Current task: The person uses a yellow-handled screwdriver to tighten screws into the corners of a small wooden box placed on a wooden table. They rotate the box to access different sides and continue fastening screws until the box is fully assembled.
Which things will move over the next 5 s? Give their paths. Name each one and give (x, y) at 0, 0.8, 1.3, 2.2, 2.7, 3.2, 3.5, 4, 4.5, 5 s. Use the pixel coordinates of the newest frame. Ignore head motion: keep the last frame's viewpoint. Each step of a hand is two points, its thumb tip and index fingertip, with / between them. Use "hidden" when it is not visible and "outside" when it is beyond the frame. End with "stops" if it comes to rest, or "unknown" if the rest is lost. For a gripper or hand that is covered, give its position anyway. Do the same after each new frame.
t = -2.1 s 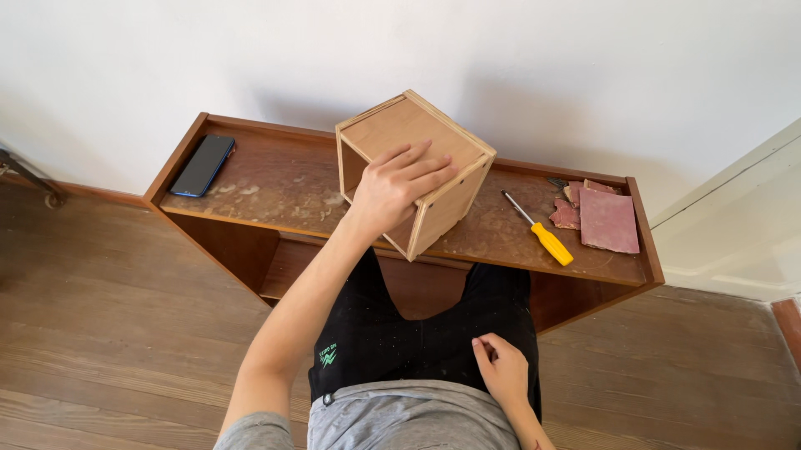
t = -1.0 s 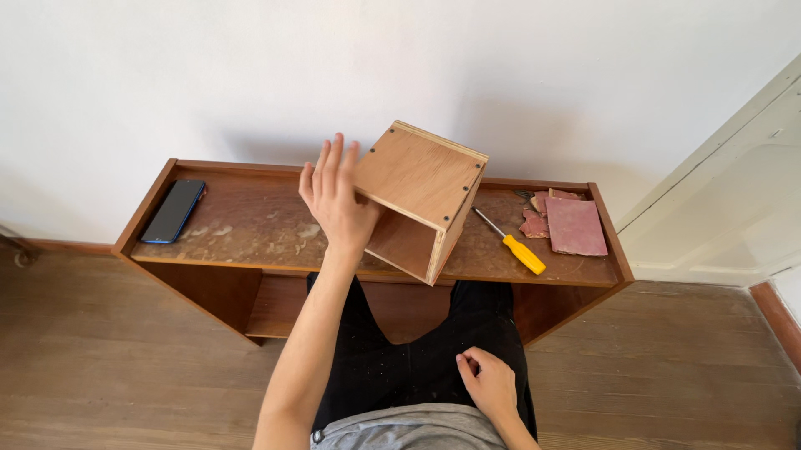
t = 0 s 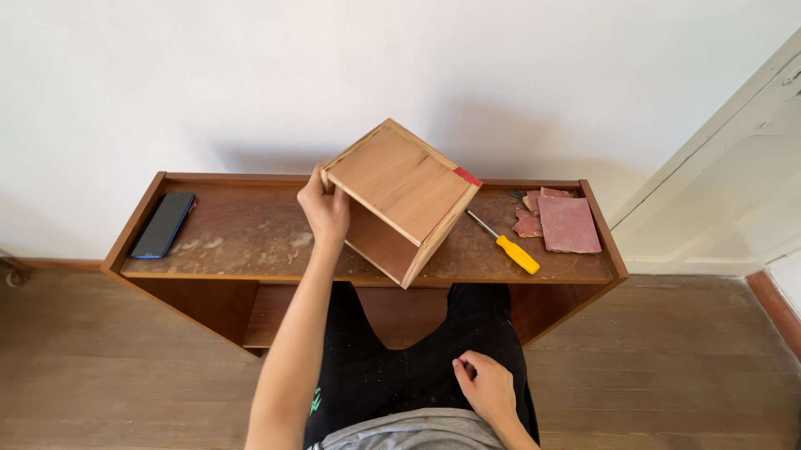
left hand: (343, 169)/(327, 197) (407, 222)/(443, 219) (424, 226)/(445, 215) stops
right hand: (458, 361)/(461, 375) (457, 362)/(461, 375) (520, 236)/(520, 241) (502, 195)/(496, 191) (451, 238)/(446, 237) (447, 251)/(454, 222) (454, 242)/(451, 238) (452, 238)/(447, 257) (460, 229)/(450, 261) (507, 259)/(512, 244)

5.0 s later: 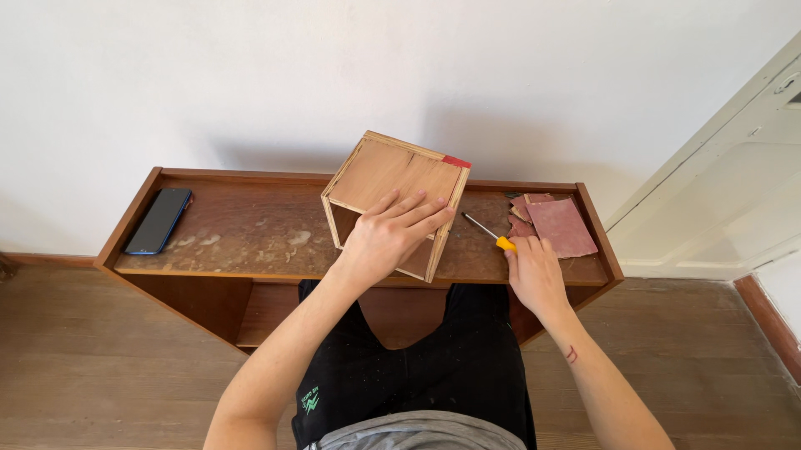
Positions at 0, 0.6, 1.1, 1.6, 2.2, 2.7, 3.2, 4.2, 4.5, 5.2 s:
small wooden box: (394, 204) (392, 205) (387, 205) (376, 204) stops
yellow-handled screwdriver: (501, 241) (525, 266) (529, 265) (507, 261) (500, 267) (507, 257) (507, 258) (502, 262) (501, 260) (503, 254)
small dark screw: (448, 233) (448, 233) (448, 233) (432, 232) stops
left hand: (425, 230)/(451, 212) (423, 231)/(448, 214) (417, 226)/(443, 212) (406, 222)/(430, 211) (401, 219)/(425, 206) (399, 223)/(430, 205) (399, 226)/(429, 205) (393, 229)/(444, 211) stops
right hand: (507, 258)/(511, 244) (538, 277)/(536, 266) (544, 273)/(540, 263) (522, 270)/(518, 260) (513, 286)/(517, 264) (525, 276)/(535, 261) (520, 273)/(528, 260) (519, 275)/(524, 267) (509, 277)/(518, 259) (518, 269)/(526, 257)

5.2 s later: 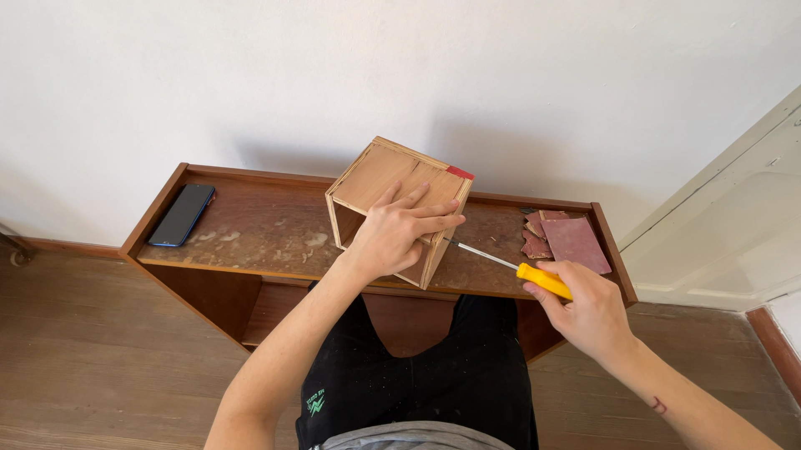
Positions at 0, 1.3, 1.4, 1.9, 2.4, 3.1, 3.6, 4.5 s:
left hand: (407, 241)/(461, 220) (412, 237)/(465, 216) (413, 238)/(465, 217) (413, 239)/(465, 216) (418, 243)/(455, 199) stops
right hand: (531, 284)/(539, 273) (528, 274)/(520, 273) (533, 267)/(519, 281) (532, 273)/(516, 277) (535, 266)/(515, 278) (526, 280)/(509, 276) (527, 278)/(514, 270) (520, 293)/(524, 263)

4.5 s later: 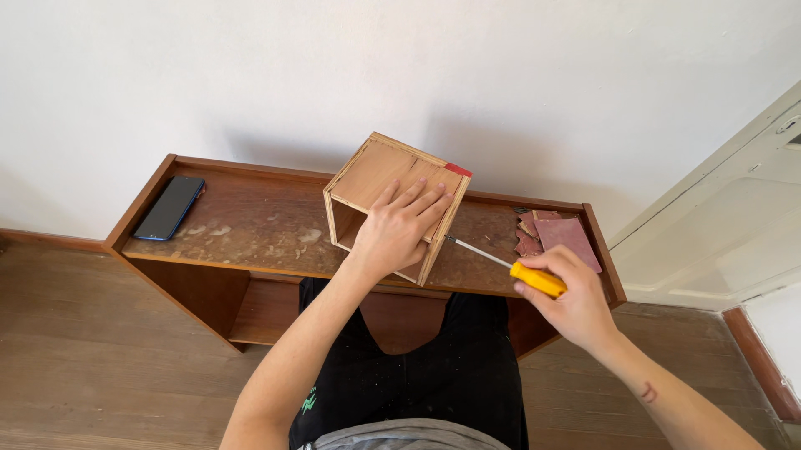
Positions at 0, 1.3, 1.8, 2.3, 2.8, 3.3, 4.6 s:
yellow-handled screwdriver: (511, 267) (514, 257) (512, 260) (502, 267) (506, 269) (526, 263) (576, 259)
left hand: (415, 242)/(449, 198) (432, 212)/(447, 202) (431, 212)/(448, 202) (433, 212)/(449, 202) (431, 213)/(448, 203) (428, 214)/(450, 202) (412, 231)/(443, 204)
right hand: (514, 292)/(518, 262) (523, 277)/(527, 258) (522, 281)/(513, 267) (523, 276)/(507, 279) (523, 268)/(504, 277) (520, 270)/(498, 272) (506, 287)/(511, 273)

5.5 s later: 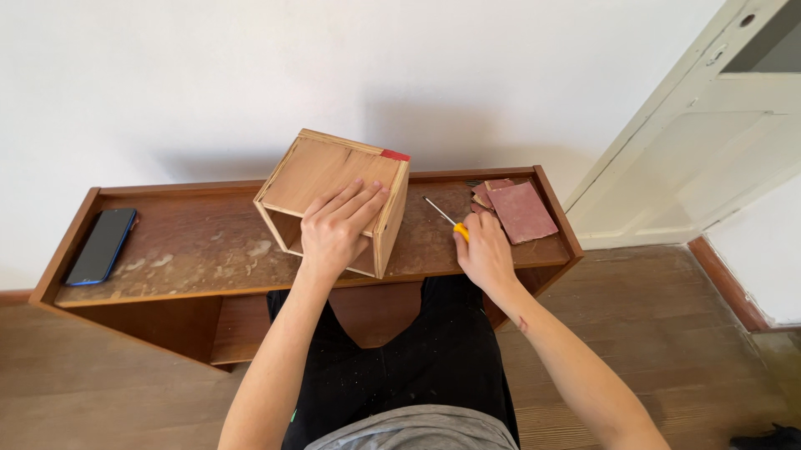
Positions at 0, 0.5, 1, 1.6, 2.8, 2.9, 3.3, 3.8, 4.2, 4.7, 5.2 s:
yellow-handled screwdriver: (457, 226) (442, 235) (442, 235) (442, 235) (442, 235) (442, 235) (442, 235) (441, 228) (431, 252) (438, 245) (441, 246)
small dark screw: hidden hidden hidden (475, 188) (400, 196) (398, 198) (394, 206) stops
pink sandpaper sheet: (521, 211) (524, 214) (535, 219) (526, 220) stops
right hand: (456, 236)/(466, 231) (461, 217)/(465, 212) (486, 200)/(483, 202) (475, 192)/(477, 189) (402, 201)/(405, 199) (402, 200)/(404, 201) (431, 205)/(430, 199) (471, 230)/(470, 220) (475, 245)/(470, 232) (480, 237)/(473, 226) (479, 238)/(472, 228)

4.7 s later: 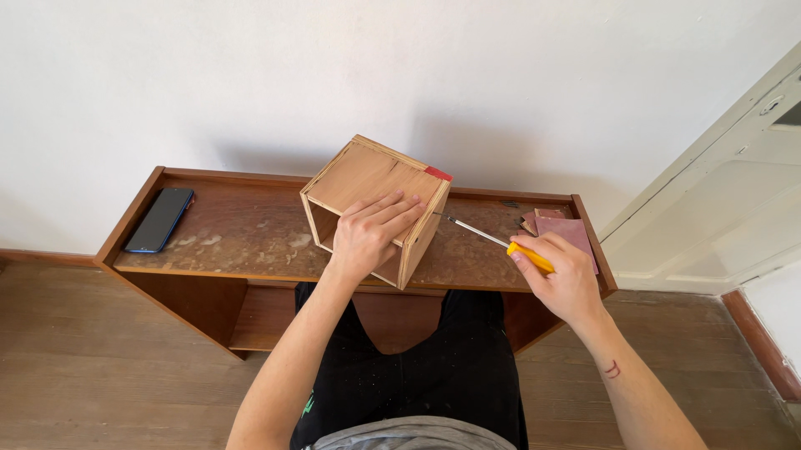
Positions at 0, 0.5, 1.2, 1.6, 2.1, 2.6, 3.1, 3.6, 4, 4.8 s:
right hand: (518, 255)/(512, 243) (516, 255)/(511, 245) (518, 253)/(514, 243) (520, 254)/(514, 243) (518, 250)/(513, 240) (517, 254)/(514, 250) (521, 242)/(504, 260) (510, 261)/(502, 253) (521, 251)/(505, 252) (513, 260)/(518, 247)

